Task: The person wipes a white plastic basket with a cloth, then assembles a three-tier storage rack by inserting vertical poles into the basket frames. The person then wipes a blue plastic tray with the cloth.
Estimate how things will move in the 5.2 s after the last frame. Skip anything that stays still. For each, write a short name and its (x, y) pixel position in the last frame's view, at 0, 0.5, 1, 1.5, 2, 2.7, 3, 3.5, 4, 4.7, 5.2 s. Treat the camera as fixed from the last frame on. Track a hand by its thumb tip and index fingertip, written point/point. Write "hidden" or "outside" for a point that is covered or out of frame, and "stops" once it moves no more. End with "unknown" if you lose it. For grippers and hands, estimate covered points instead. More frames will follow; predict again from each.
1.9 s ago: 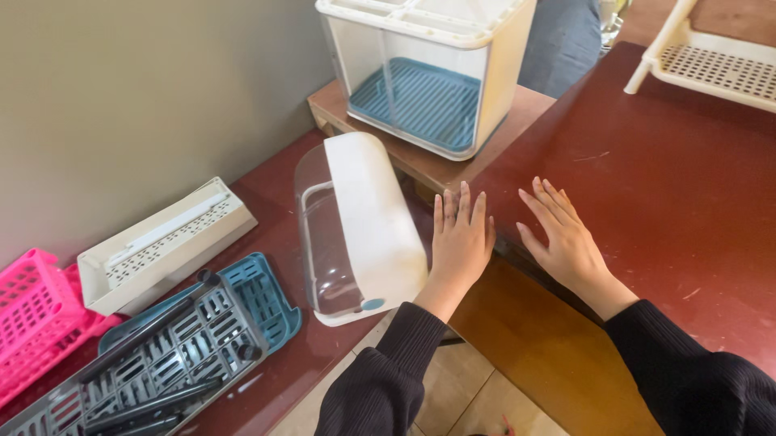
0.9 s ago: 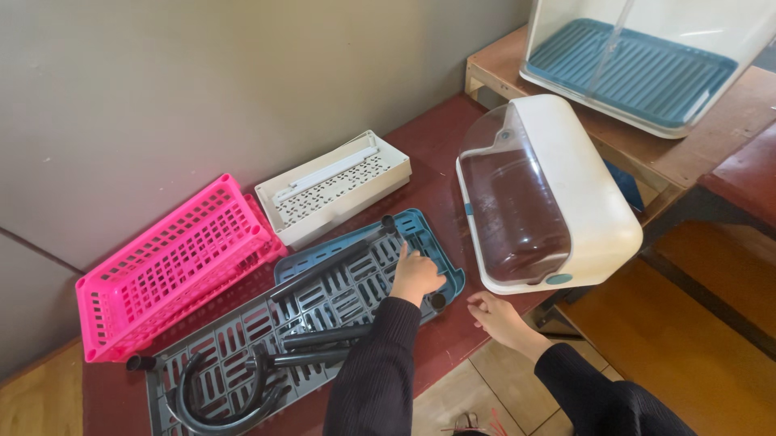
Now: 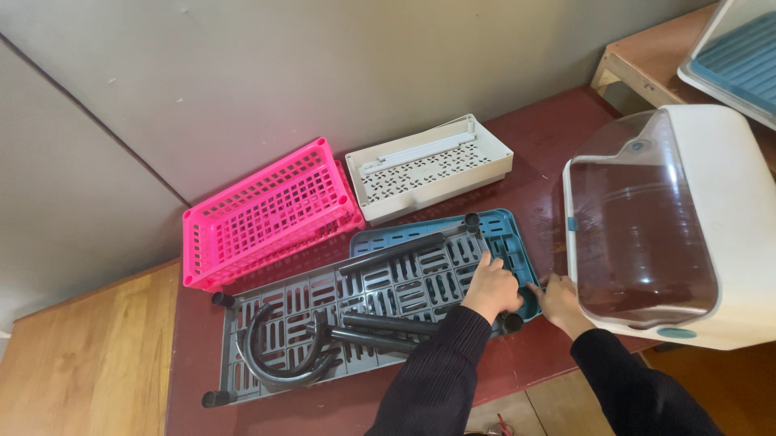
blue slotted drain tray: (446, 264) (452, 268) (460, 271) (485, 264) (524, 252) (639, 226) (676, 220) (753, 240) outside outside outside
blue solid drip tray: hidden hidden hidden hidden hidden (638, 212) (658, 214) (689, 234) outside outside outside
grey slotted shelf with black tubes: (358, 315) (354, 313) (343, 318) (336, 326) (318, 333) (319, 317) (330, 299) (433, 294) (433, 294) hidden hidden
left hand: (516, 299)/(502, 294) (509, 298)/(493, 296) (498, 293)/(482, 293) (501, 287)/(495, 284) (495, 284)/(485, 279) (482, 288)/(475, 279) (479, 274)/(472, 268) (543, 203)/(551, 206) (729, 219)/(719, 206) outside outside
right hand: (530, 285)/(544, 284) (532, 298)/(542, 295) (534, 285)/(531, 296) (558, 266)/(563, 279) (618, 249)/(624, 261) (756, 236)/(772, 245) outside outside outside outside outside

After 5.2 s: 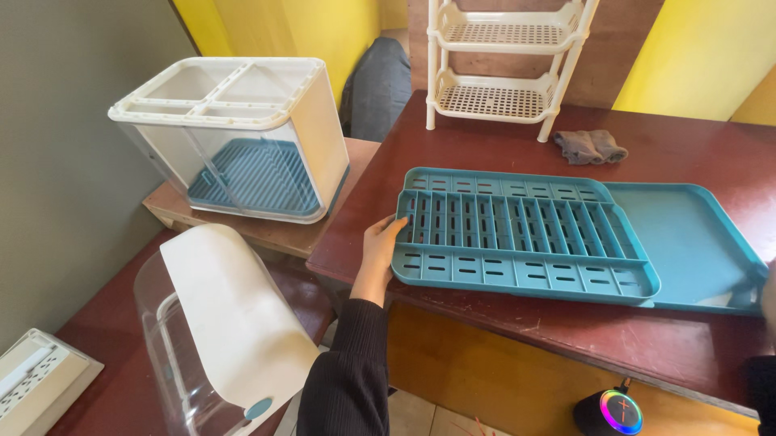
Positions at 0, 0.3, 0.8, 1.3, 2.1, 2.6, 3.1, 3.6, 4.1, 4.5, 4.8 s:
blue solid drip tray: (649, 242) (662, 242) (672, 239) (722, 238) (718, 205) (693, 189) (668, 173) stops
grey-brown cloth: (590, 147) (590, 147) (590, 147) (590, 147) (590, 147) (590, 147) (590, 147) (584, 152) (471, 162) (474, 168) (483, 165)
left hand: (404, 219)/(407, 213) (407, 219)/(410, 213) (409, 220)/(411, 213) (406, 220)/(409, 212) (410, 221)/(412, 214) (413, 220)/(417, 215) (412, 197)/(403, 200) (439, 150)/(436, 146) (443, 157)/(434, 163) (438, 156)/(431, 161) (445, 157)/(438, 162)
right hand: (735, 251)/(730, 261) (669, 268)/(677, 263) (698, 298)/(696, 272) (667, 293)/(680, 274) outside unknown

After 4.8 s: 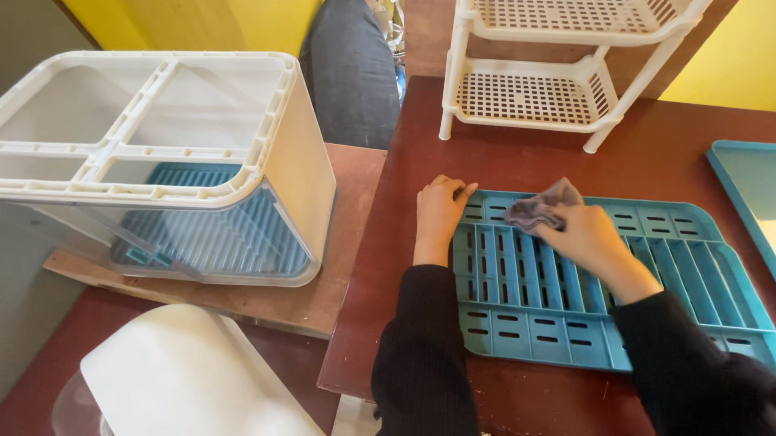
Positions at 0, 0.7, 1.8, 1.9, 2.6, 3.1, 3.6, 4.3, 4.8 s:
blue slotted drain tray: (600, 276) (598, 274) (602, 279) (605, 278) stops
grey-brown cloth: (543, 208) (605, 206) (594, 211) (617, 210) (522, 255) (522, 245) (524, 239) (545, 240) (547, 287)
left hand: (475, 186)/(463, 190) (476, 186)/(465, 190) (477, 198)/(465, 200) (478, 198)/(467, 200) (483, 195)/(473, 198) (482, 193)/(474, 196) (481, 193)/(474, 195) (481, 195)/(473, 200) (472, 198)/(481, 190)
right hand: (542, 231)/(545, 216) (602, 216)/(603, 210) (592, 234)/(605, 225) (608, 226)/(623, 209) (526, 290)/(521, 263) (529, 284)/(518, 256) (532, 262)/(516, 234) (550, 268)/(542, 241) (546, 314)/(540, 298)

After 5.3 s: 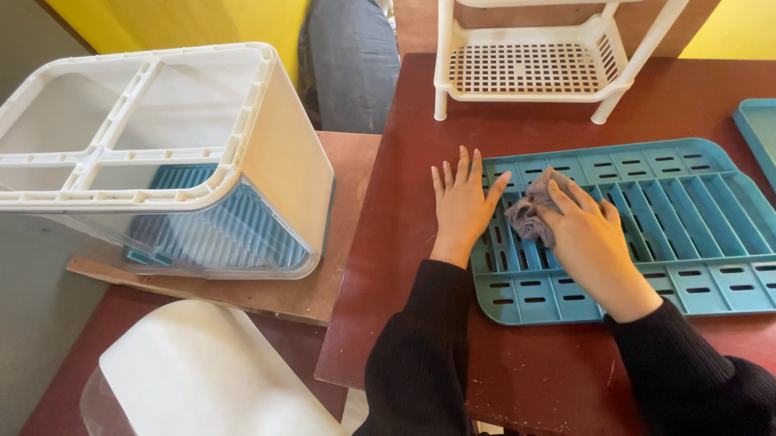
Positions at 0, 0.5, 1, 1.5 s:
grey-brown cloth: (540, 208) (627, 203) (578, 245) (559, 205)
right hand: (549, 232)/(536, 210) (627, 231)/(615, 205) (592, 265)/(571, 243) (575, 226)/(559, 209)

